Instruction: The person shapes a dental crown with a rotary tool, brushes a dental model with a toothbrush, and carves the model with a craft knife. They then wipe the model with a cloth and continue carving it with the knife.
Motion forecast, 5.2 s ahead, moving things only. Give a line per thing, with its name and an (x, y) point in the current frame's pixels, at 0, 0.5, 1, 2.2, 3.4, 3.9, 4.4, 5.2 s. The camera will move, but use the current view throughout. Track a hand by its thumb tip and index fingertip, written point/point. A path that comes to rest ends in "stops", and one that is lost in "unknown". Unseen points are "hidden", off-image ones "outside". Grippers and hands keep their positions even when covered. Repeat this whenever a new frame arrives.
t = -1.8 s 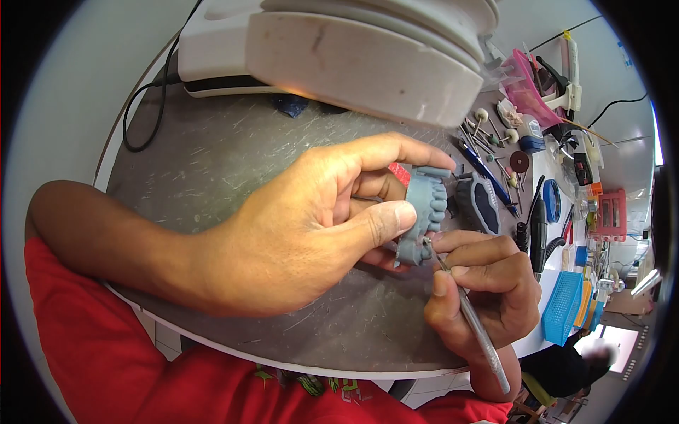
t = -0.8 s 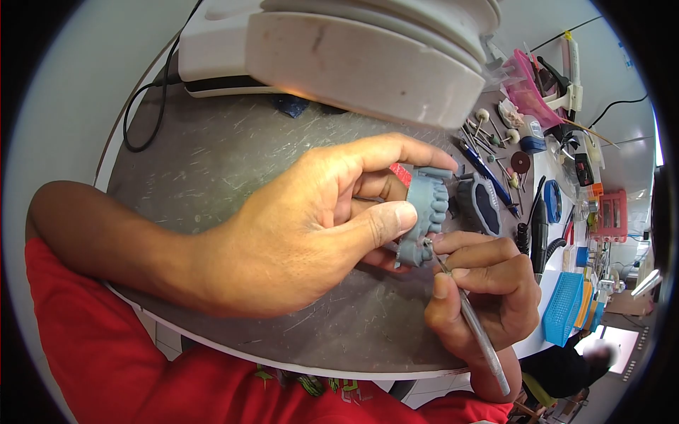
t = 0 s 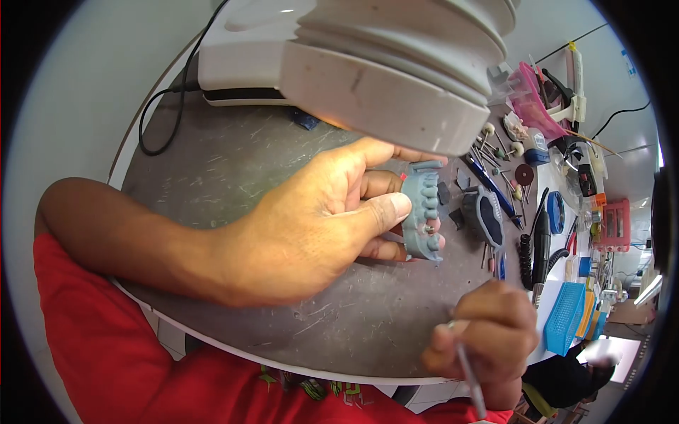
grey-blue dental arch model: (422, 212) (431, 206) (426, 248) (444, 232) (451, 221) stops
silver craft knife: (465, 363) (502, 341) (498, 292) (467, 332) (466, 325) (468, 323) (469, 324) (474, 323)
left hand: (424, 199)/(434, 160) (424, 214)/(427, 176) (428, 277)/(430, 241) (431, 268)/(451, 222) (432, 255)/(453, 201) (430, 254)/(450, 198) (434, 254)/(455, 199) (436, 248)/(453, 199)
right hand: (423, 323)/(455, 330) (429, 315)/(460, 305) (453, 267)/(504, 226) (434, 298)/(464, 291) (434, 294)/(464, 289) (435, 292)/(467, 289) (439, 293)/(469, 289) (444, 295)/(475, 289)

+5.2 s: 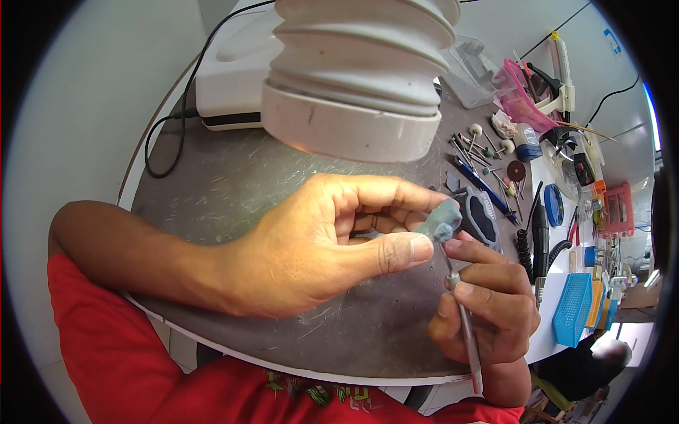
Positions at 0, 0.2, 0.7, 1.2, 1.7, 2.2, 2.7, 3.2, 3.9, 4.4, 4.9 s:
grey-blue dental arch model: (439, 223) (436, 221) (438, 224) (444, 221) (438, 226) (433, 231) (423, 241) (426, 238) (409, 215) (408, 221) (417, 255)
silver craft knife: (465, 317) (466, 319) (467, 312) (466, 313) (465, 321) (460, 323) (457, 328) (458, 326) (422, 332) (465, 348) (495, 320)
left hand: (420, 247)/(437, 201) (419, 241)/(436, 201) (419, 241)/(434, 211) (416, 233)/(431, 215) (420, 240)/(436, 221) (417, 252)/(432, 221) (418, 266)/(428, 218) (421, 263)/(432, 205) (401, 188)/(427, 180) (401, 187)/(427, 196) (421, 222)/(418, 248)
right hand: (434, 292)/(461, 284) (437, 294)/(464, 286) (437, 287)/(462, 276) (438, 285)/(464, 276) (433, 293)/(461, 284) (430, 292)/(454, 286) (425, 298)/(448, 293) (431, 296)/(454, 288) (400, 305)/(424, 315) (425, 323)/(449, 321) (451, 289)/(479, 275)

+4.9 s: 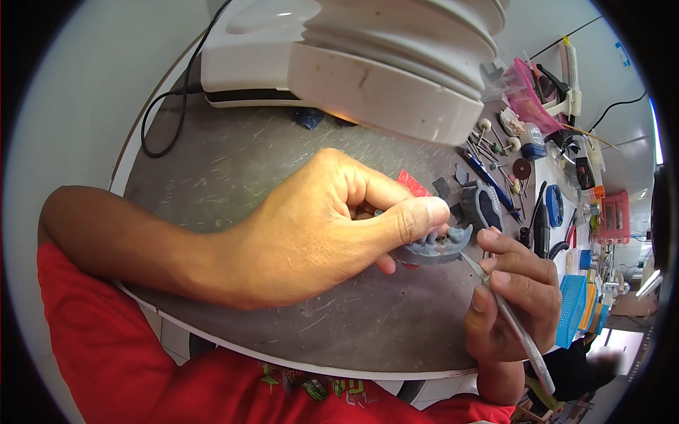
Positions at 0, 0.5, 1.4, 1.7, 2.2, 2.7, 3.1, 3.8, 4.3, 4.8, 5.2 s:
grey-blue dental arch model: (433, 246) (433, 246) (432, 246) (432, 247) (431, 249) (430, 239) (430, 231) (434, 239) (431, 242) (429, 244) (424, 253)
silver craft knife: (507, 316) (496, 320) (494, 318) (493, 317) (495, 312) (485, 355) (501, 366) (478, 312) (474, 313) (480, 308) (502, 313)
left hand: (441, 212)/(432, 239) (438, 222)/(426, 246) (437, 214)/(423, 250) (437, 213)/(426, 247) (437, 213)/(429, 245) (432, 190)/(432, 229) (431, 185)/(432, 223) (441, 219)/(455, 196) (435, 227)/(453, 210) (436, 223)/(449, 224) (444, 221)/(445, 236)
right hand: (464, 283)/(494, 269) (451, 282)/(478, 269) (454, 282)/(477, 268) (453, 279)/(476, 267) (461, 286)/(484, 266) (441, 326)/(467, 310) (505, 403)/(519, 323) (439, 279)/(478, 276) (433, 279)/(470, 276) (435, 283)/(473, 271) (456, 292)/(495, 273)

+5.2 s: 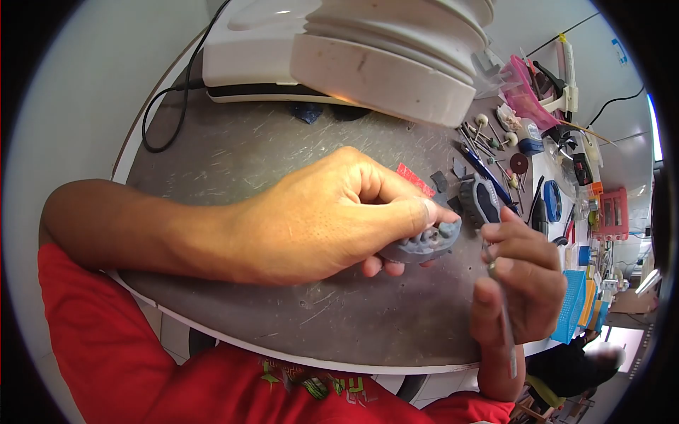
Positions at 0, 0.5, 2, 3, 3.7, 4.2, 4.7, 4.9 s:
grey-blue dental arch model: (422, 243) (421, 241) (429, 241) (439, 233) (450, 218) stops
silver craft knife: (503, 302) (532, 301) (476, 313) (491, 298) (540, 285) (483, 303) (477, 298) (477, 298)
left hand: (442, 210)/(443, 227) (444, 201)/(442, 226) (436, 220)/(445, 222) (435, 211)/(447, 193) (433, 220)/(440, 197) (427, 227)/(437, 205) (422, 225)/(425, 205) (423, 228)/(424, 206)
right hand: (455, 282)/(494, 261) (580, 336)/(565, 209) (439, 276)/(469, 278) (406, 310)/(466, 252) (554, 274)/(525, 219) (452, 277)/(491, 279) (459, 272)/(483, 276) (457, 271)/(482, 275)

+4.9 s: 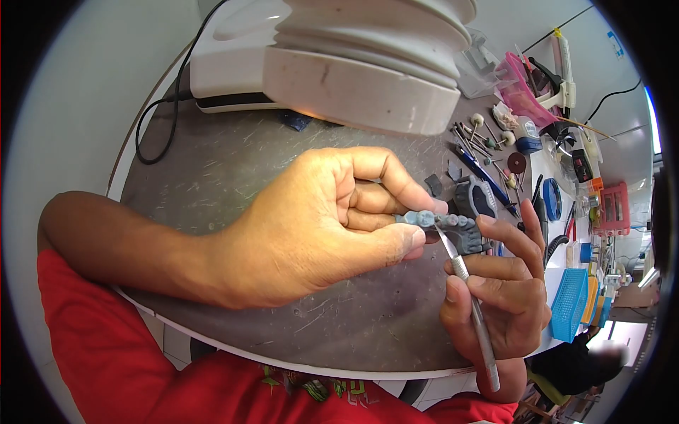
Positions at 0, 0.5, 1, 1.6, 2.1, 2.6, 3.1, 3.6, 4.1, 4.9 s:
grey-blue dental arch model: (446, 226) (447, 227) (447, 227) (448, 228) (447, 228) (448, 227) (449, 227) (443, 225) (435, 304) (405, 315)
silver craft knife: (473, 303) (474, 304) (476, 308) (475, 304) (475, 305) (477, 303) (478, 302) (544, 303) (443, 201) (439, 209)
blue and clear toothbrush: (501, 250) (501, 250) (501, 250) (501, 250) (501, 250) (501, 250) (501, 250) (501, 250) (519, 267) (533, 281)
left hand: (415, 234)/(417, 211) (420, 234)/(418, 215) (415, 230)/(416, 215) (418, 233)/(416, 218) (416, 230)/(415, 215) (416, 230)/(416, 215) (417, 230)/(415, 215) (417, 200)/(424, 193) (417, 280)/(432, 262) (371, 338)/(435, 286)
right hand: (453, 276)/(478, 280) (455, 274)/(479, 282) (458, 278)/(480, 284) (456, 274)/(479, 284) (456, 277)/(480, 287) (458, 273)/(479, 286) (459, 273)/(481, 283) (523, 280)/(555, 248) (445, 265)/(463, 214) (538, 313)/(546, 295)

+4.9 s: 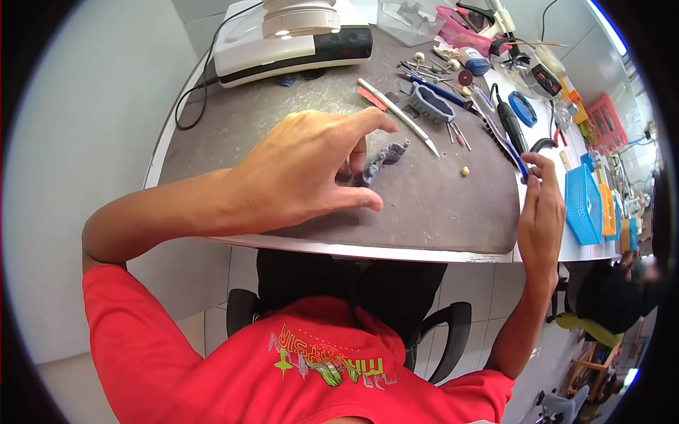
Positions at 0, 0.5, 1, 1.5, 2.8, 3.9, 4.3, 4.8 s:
grey-blue dental arch model: (380, 162) (383, 161) (381, 151) (377, 150) (374, 151) (377, 161) (351, 135) (349, 125)
silver craft knife: (401, 116) (401, 116) (401, 116) (401, 116) (401, 116) (401, 116) (401, 116) (423, 165)
blue and clear toothbrush: (509, 152) (445, 187) (409, 175) (431, 190) (419, 179) (489, 205) (485, 188) (479, 163)
left hand: (363, 195)/(391, 130) (376, 201)/(430, 132) (364, 188)/(409, 137) (362, 187)/(409, 128) (361, 184)/(417, 111) (368, 195)/(397, 133) (362, 161)/(382, 103) (354, 152)/(376, 96)
right hand: (528, 176)/(528, 159) (480, 224)/(471, 192) (445, 217)/(422, 173) (467, 226)/(449, 184) (461, 215)/(435, 179) (505, 219)/(501, 192) (505, 128)/(502, 98) (438, 138)/(431, 106)

